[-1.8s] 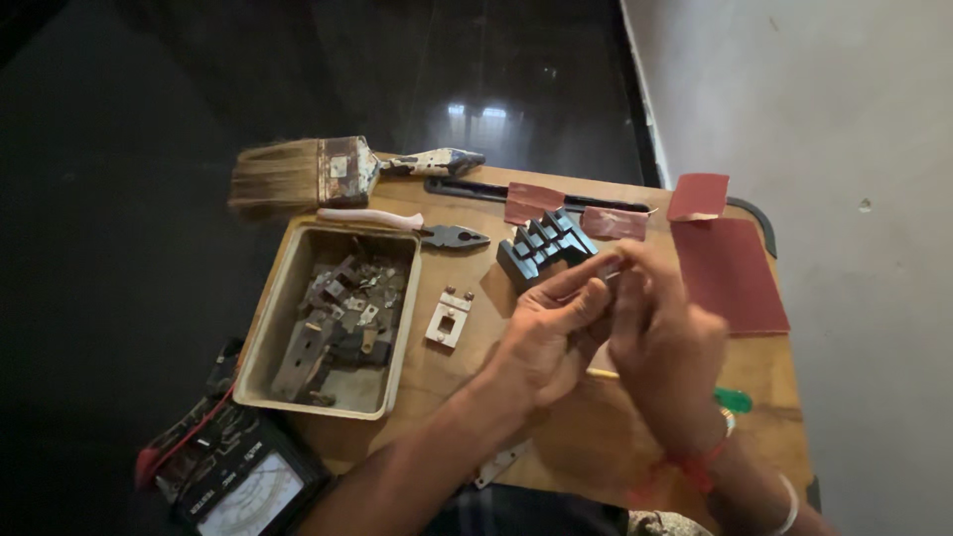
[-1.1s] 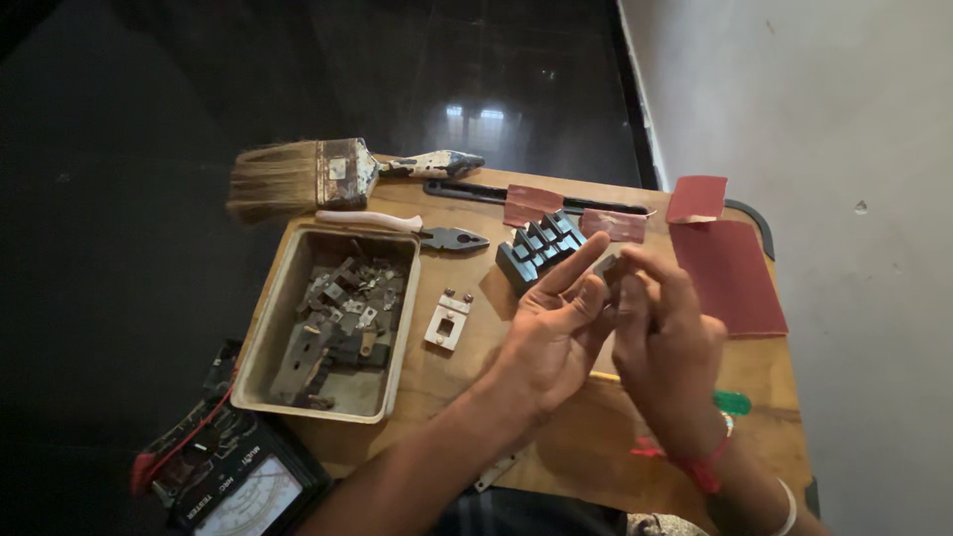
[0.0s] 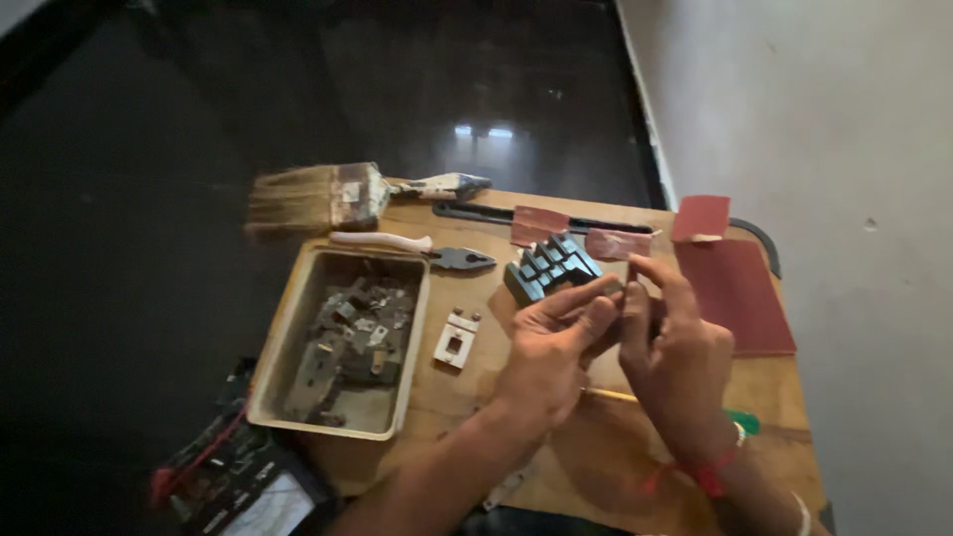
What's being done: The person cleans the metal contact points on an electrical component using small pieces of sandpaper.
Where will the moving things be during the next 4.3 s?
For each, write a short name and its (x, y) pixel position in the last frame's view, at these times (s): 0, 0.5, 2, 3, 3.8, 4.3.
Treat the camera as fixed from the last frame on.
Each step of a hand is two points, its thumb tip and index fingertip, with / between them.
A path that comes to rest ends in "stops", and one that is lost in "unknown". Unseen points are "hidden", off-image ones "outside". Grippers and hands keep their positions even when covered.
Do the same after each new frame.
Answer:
small folded piece of red sandpaper: (630, 275) (614, 296) hidden (634, 290) stops
left hand: (599, 303)/(613, 281) (586, 294)/(596, 259) (606, 305)/(616, 276) (617, 319)/(638, 292) (615, 310)/(633, 286) (584, 292)/(606, 262)
right hand: (633, 287)/(640, 263) (621, 306)/(627, 274) (619, 311)/(623, 278) (641, 283)/(639, 262) (637, 291)/(640, 265) (632, 303)/(639, 267)

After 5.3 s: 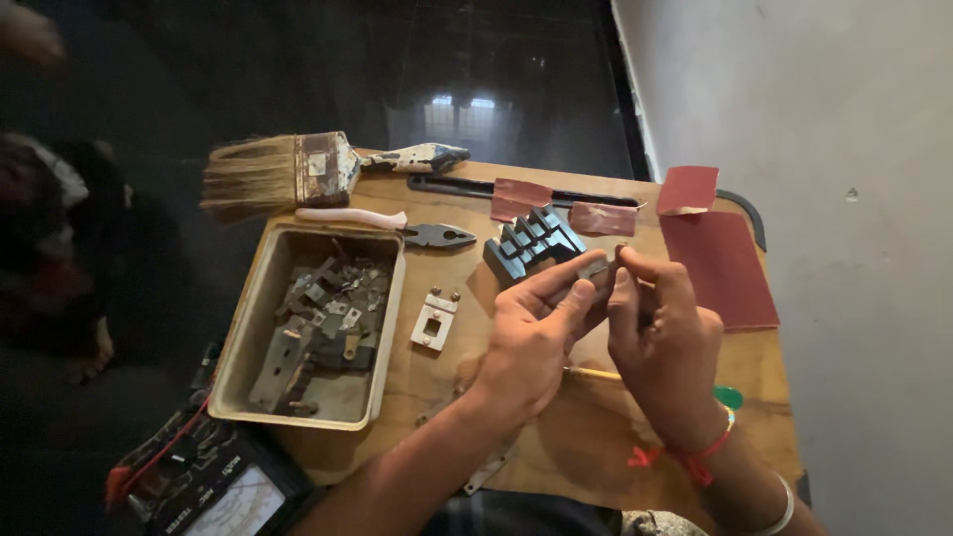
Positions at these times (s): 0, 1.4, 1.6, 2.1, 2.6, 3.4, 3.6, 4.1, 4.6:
small metal contact plate with square hole: (597, 274) (597, 273) (599, 276) (608, 279) (613, 282) (611, 280) (607, 283) (600, 288) (623, 294)
small folded piece of red sandpaper: (618, 264) (606, 275) (611, 273) (626, 268) (635, 264) (635, 267) (636, 261) (665, 266) (646, 281)
left hand: (585, 285)/(601, 256) (587, 280)/(595, 260) (588, 275)/(595, 254) (597, 276)/(604, 257) (607, 285)/(616, 268) (603, 286)/(613, 262) (602, 286)/(612, 262) (593, 280)/(605, 263) (608, 299)/(609, 295)
right hand: (622, 272)/(629, 256) (599, 300)/(610, 270) (608, 293)/(623, 265) (620, 288)/(636, 265) (628, 288)/(643, 264) (628, 289)/(646, 265) (633, 279)/(645, 261) (672, 276)/(677, 251) (647, 291)/(641, 296)

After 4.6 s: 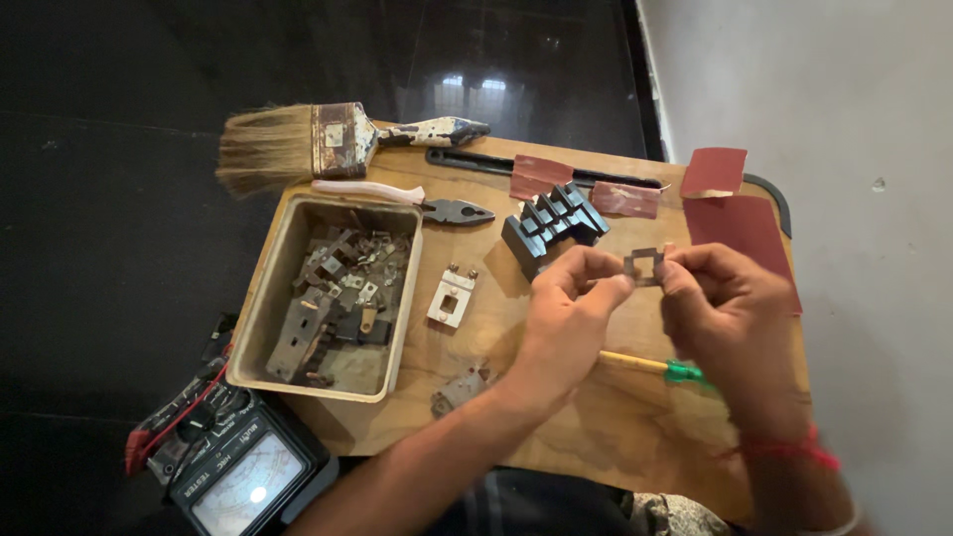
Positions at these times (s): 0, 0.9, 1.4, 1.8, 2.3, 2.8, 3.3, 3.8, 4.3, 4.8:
small folded piece of red sandpaper: (669, 255) (655, 266) (657, 268) (654, 289) (646, 292) (635, 279) (659, 273) (643, 287) (664, 261) (650, 273)
left hand: (627, 273)/(629, 269) (620, 279)/(627, 283) (620, 282)/(626, 294) (626, 280)/(634, 287) (627, 280)/(633, 285) (613, 271)/(623, 273) (622, 273)/(632, 279) (627, 275)/(629, 283) (623, 269)/(633, 275) (626, 275)/(630, 282)
right hand: (669, 265)/(661, 271) (651, 286)/(667, 249) (655, 284)/(672, 252) (646, 308)/(670, 266) (644, 303)/(664, 265) (633, 301)/(650, 258) (658, 294)/(672, 254) (638, 304)/(650, 270) (663, 284)/(676, 244) (648, 295)/(665, 253)

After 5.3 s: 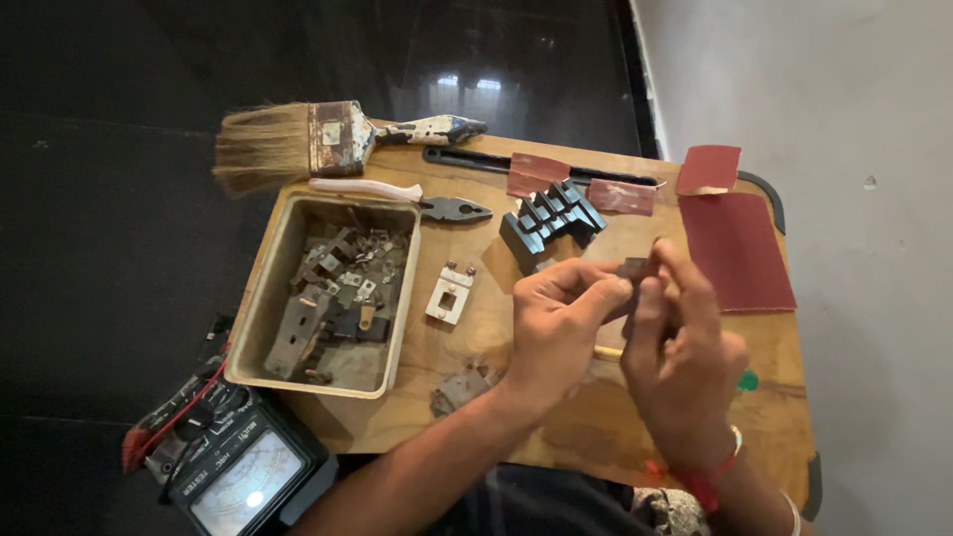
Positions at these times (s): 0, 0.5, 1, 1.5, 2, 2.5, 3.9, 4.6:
small metal contact plate with square hole: (636, 272) (619, 259) (640, 259) (656, 282) hidden hidden (635, 280) (658, 286)
small folded piece of red sandpaper: (654, 261) (681, 262) (652, 274) (646, 294) (641, 280) (649, 264) (736, 274) (678, 273)
left hand: (619, 280)/(627, 276) (597, 263)/(592, 281) (623, 277)/(622, 291) (616, 293)/(647, 262) (621, 298)/(644, 263) (620, 294)/(650, 263) (599, 273)/(630, 257) (643, 313)/(641, 268)
right hand: (648, 284)/(670, 247) (676, 286)/(699, 248) (650, 293)/(662, 254) (651, 318)/(648, 280) (650, 305)/(648, 264) (656, 287)/(663, 246) (753, 286)/(747, 272) (684, 296)/(679, 285)

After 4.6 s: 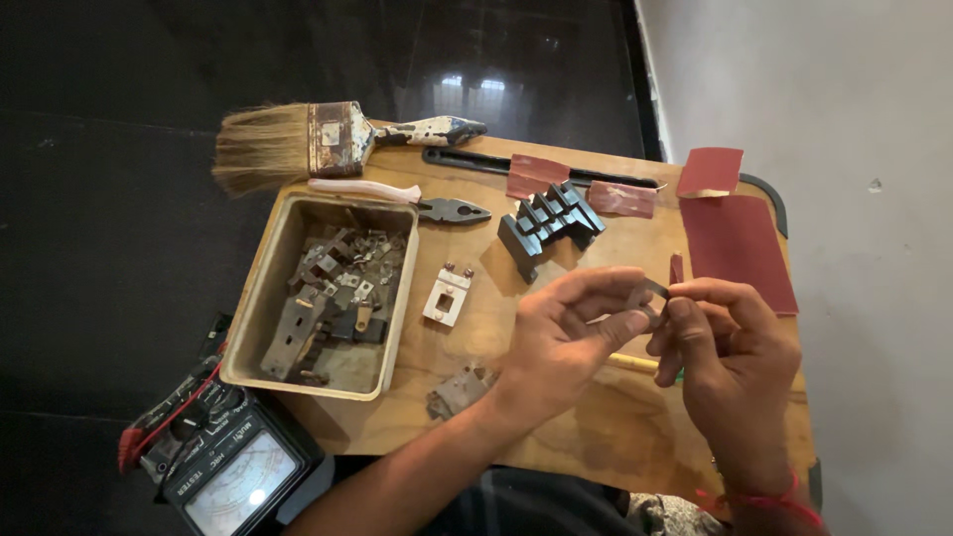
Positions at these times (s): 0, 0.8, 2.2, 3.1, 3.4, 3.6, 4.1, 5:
small metal contact plate with square hole: (655, 290) (640, 310) (620, 305) (630, 288) (636, 267) (636, 273) (624, 261) (628, 272)
small folded piece of red sandpaper: (676, 277) (711, 279) (638, 303) (629, 305) (642, 287) (649, 274) (651, 264) (653, 246)
left hand: (639, 318)/(638, 272) (624, 303)/(629, 317) (600, 292)/(624, 298) (613, 279)/(628, 284) (616, 262)/(635, 265) (619, 263)/(638, 268) (618, 259)/(629, 262) (614, 266)/(624, 269)
right hand: (681, 301)/(677, 289) (714, 306)/(726, 279) (639, 329)/(646, 282) (621, 318)/(639, 282) (644, 304)/(659, 264) (652, 295)/(664, 254) (628, 288)/(647, 252) (655, 257)/(663, 222)

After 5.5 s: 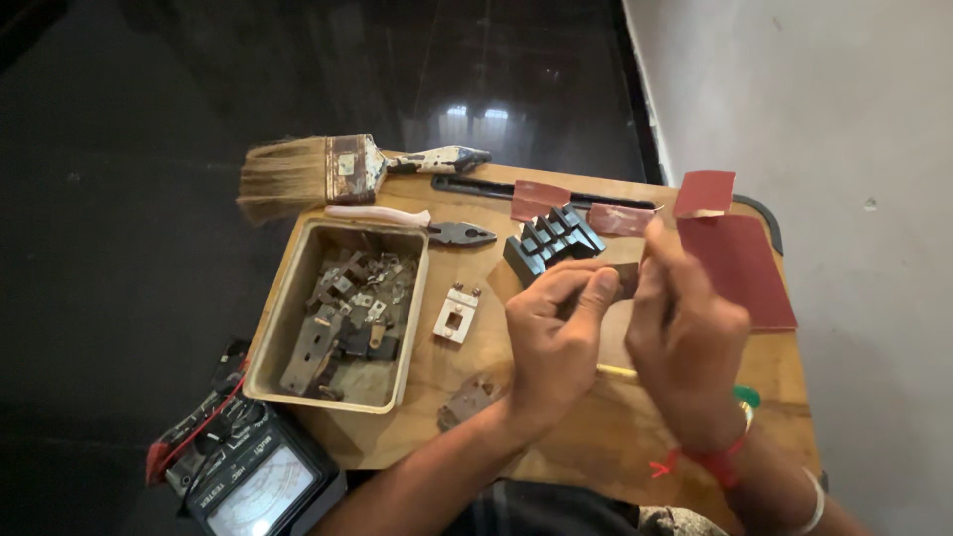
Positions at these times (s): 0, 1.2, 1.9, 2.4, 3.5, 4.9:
small metal contact plate with square hole: (624, 278) (603, 279) (626, 288) (621, 287) (629, 286) (610, 281)
small folded piece of red sandpaper: (646, 253) (609, 283) (640, 260) (632, 265) (644, 260) (619, 278)
right hand: (649, 264)/(656, 231) (617, 300)/(618, 259) (647, 280)/(650, 238) (639, 282)/(643, 239) (645, 288)/(656, 240) (621, 298)/(624, 255)

